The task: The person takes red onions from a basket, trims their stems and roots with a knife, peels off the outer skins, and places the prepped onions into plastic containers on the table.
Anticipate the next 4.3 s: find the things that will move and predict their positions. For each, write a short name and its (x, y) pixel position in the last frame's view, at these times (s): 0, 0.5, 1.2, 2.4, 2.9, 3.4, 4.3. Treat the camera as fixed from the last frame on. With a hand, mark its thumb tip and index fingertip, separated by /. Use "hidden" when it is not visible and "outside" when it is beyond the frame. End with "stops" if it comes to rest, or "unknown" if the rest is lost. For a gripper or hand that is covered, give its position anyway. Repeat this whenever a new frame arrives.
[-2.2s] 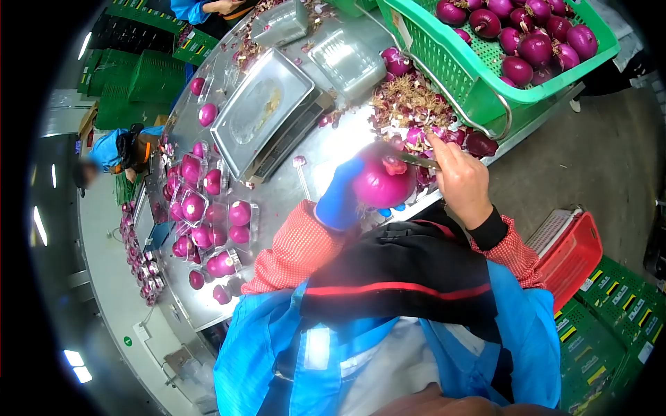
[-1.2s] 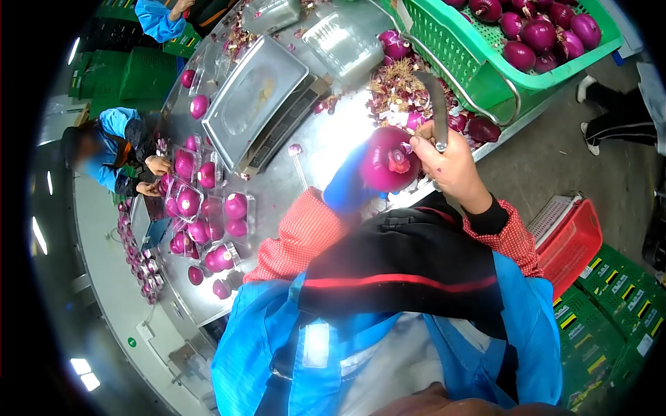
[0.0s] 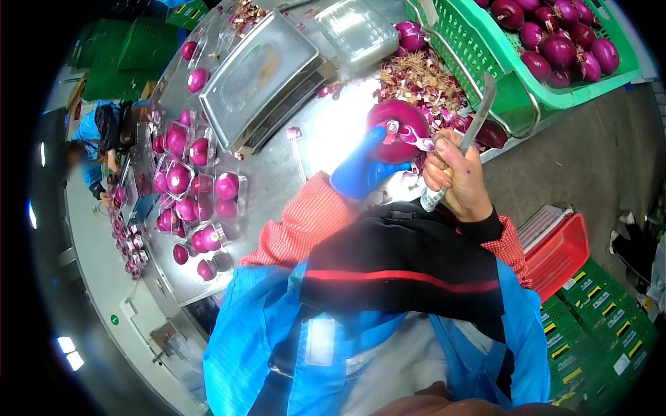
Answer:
curved knife: (470, 133) (426, 154) (438, 146) (435, 148) (456, 114) (441, 114) (434, 145)
large red onion with cut layers: (396, 132) (378, 122) (395, 132) (390, 137) (402, 147) (388, 122) (396, 134)
left hand: (378, 124)/(399, 116) (366, 119)/(380, 108) (393, 137)/(394, 112) (388, 134)/(401, 117) (406, 150)/(406, 121) (390, 125)/(387, 101) (397, 128)/(402, 118)
right hand: (438, 141)/(437, 145) (445, 162)/(441, 141) (453, 150)/(454, 125) (456, 148)/(450, 122) (450, 123)/(440, 116) (432, 127)/(420, 123) (454, 153)/(456, 125)

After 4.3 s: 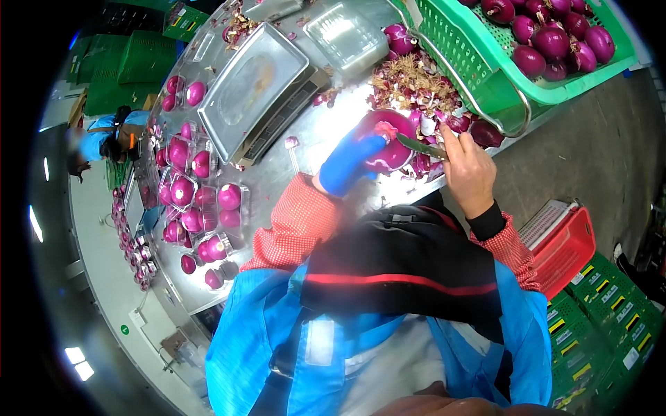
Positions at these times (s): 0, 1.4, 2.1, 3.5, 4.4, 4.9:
curved knife: (427, 149) (441, 148) (467, 150) (440, 148) (401, 163) (428, 135)
large red onion with cut layers: (386, 140) (398, 103) stops
small red onion: hidden hidden hidden (375, 143) (383, 171) (387, 170)
left hand: (384, 135)/(391, 124) (362, 44)/(359, 26) (585, 69)/(593, 59) (384, 160)/(371, 108) (390, 188)/(386, 142) (397, 198)/(395, 137)
right hand: (448, 155)/(446, 128) (441, 160)/(443, 166) (476, 149)/(472, 143) (431, 154)/(438, 120) (431, 160)/(428, 147) (406, 163)/(406, 145)

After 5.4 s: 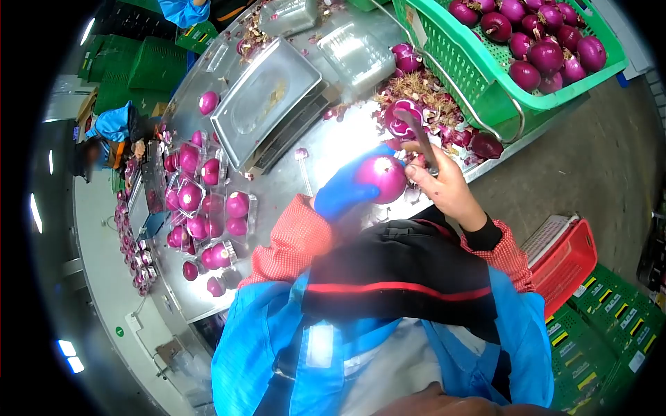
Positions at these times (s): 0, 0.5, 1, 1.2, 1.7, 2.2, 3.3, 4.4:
curved knife: (425, 144) (427, 153) (428, 160) hidden hidden hidden (427, 138) (449, 126)
small red onion: (381, 179) (328, 181) (335, 212) stops
medium red onion: (511, 95) (511, 95) (511, 95) (511, 95) (511, 95) (517, 95) (398, 128) (404, 158)
left hand: (379, 190)/(391, 151) (338, 191)/(330, 165) (372, 57)/(379, 36) outside (531, 41)/(523, 29) (523, 114)/(509, 101) (411, 156)/(399, 89) (419, 191)/(413, 122)
right hand: (408, 169)/(410, 159) (411, 173)/(414, 171) (427, 175)/(431, 161) (447, 171)/(447, 154) (463, 178)/(456, 155) (464, 172)/(459, 153) (454, 147)/(450, 123) (428, 152)/(431, 117)

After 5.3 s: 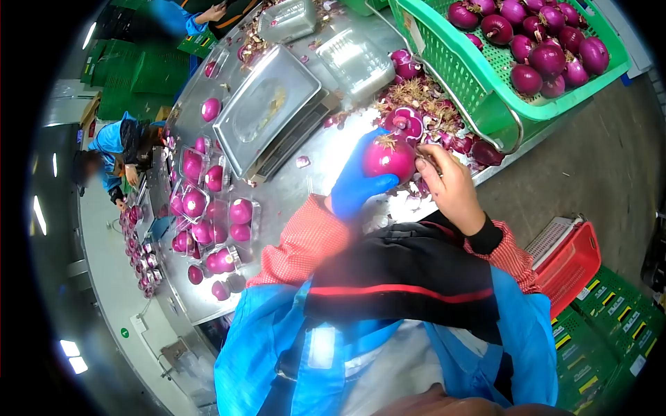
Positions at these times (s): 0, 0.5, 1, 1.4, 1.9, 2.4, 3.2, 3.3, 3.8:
curved knife: (427, 159) (415, 171) (424, 148) (422, 152) (382, 160) (334, 157) (324, 171) (319, 170) (312, 164)
medium red onion: (389, 159) (396, 184) (385, 171) (364, 170) (323, 193) (321, 191) (169, 167) (169, 167) (180, 168)
left hand: (395, 181)/(383, 131) (395, 214)/(403, 155) (393, 198)/(387, 138) (376, 193)/(358, 145) (323, 204)/(301, 182) (325, 223)/(318, 216) (171, 171)/(173, 180) (170, 169)/(173, 179) (175, 168)/(176, 174)
right hand: (418, 165)/(421, 153) (436, 166)/(429, 152) (412, 166)/(414, 149) (394, 186)/(398, 183) (379, 182)/(381, 179) (341, 178)/(340, 172) (323, 193)/(324, 193) (318, 190)/(320, 191) (311, 184)/(314, 185)

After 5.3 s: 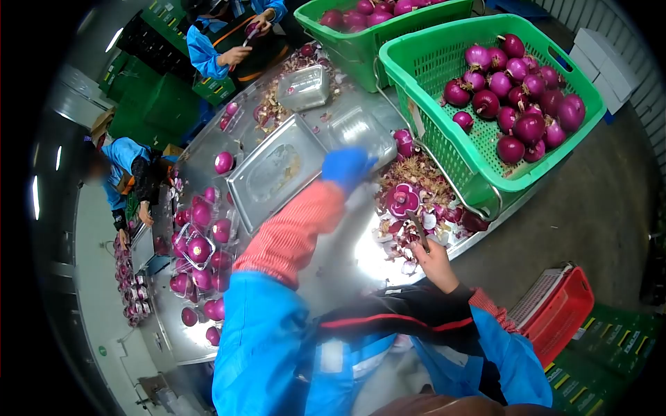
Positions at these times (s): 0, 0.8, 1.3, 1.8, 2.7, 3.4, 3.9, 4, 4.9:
curved knife: (420, 231) (446, 230) (461, 229) (462, 223) (422, 214) (394, 244) (394, 273) (398, 279) (396, 250)
large red onion with long stem: (530, 127) (530, 127) (535, 126) (523, 131) (385, 230) (368, 264) (376, 296) (377, 297) (370, 267)
left hand: (376, 165)/(359, 171) (523, 120)/(533, 97) (538, 145)/(539, 113) (528, 116)/(527, 112) (352, 230)/(369, 215) (360, 249)/(374, 240) (364, 284)/(379, 263) (360, 288)/(375, 265) (375, 256)/(381, 245)
right hand: (414, 246)/(412, 249) (438, 244)/(438, 237) (464, 232)/(462, 230) (467, 236)/(466, 231) (410, 238)/(394, 225) (401, 252)/(403, 244) (409, 276)/(403, 265) (415, 271)/(408, 260) (405, 262)/(401, 247)

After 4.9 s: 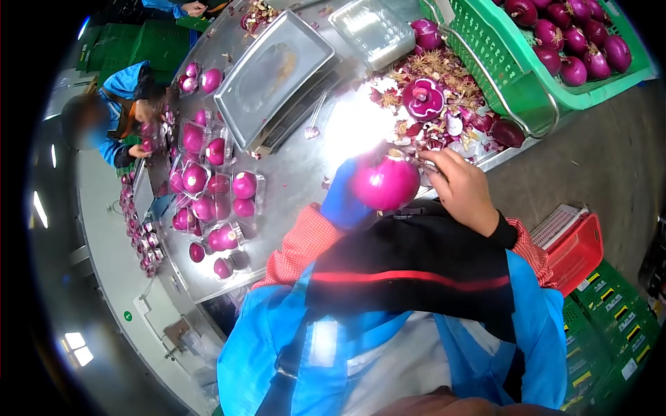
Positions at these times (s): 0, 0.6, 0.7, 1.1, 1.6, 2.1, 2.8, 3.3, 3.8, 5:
curved knife: (418, 159) (438, 172) (453, 168) (432, 143) (408, 185) (416, 189) (440, 173) (442, 149) (423, 164) (439, 151)
large red onion with long stem: (385, 180) (390, 213) (390, 206) (398, 184) (390, 194) (396, 193) (398, 199) (409, 163) (392, 165) (393, 161)
left hand: (391, 166)/(399, 152) (369, 212)/(383, 169) (373, 210)/(382, 167) (364, 163)/(397, 151) (374, 182)/(399, 168) (380, 186)/(389, 159) (384, 196)/(391, 165) (370, 155)/(392, 138) (377, 166)/(401, 133) (377, 155)/(397, 131)
right hand: (429, 175)/(425, 156) (453, 178)/(449, 159) (456, 174)/(454, 156) (427, 162)/(410, 147) (434, 181)/(429, 163) (442, 188)/(436, 167) (463, 177)/(462, 157) (442, 170)/(432, 136) (447, 166)/(445, 154) (446, 162)/(448, 144)

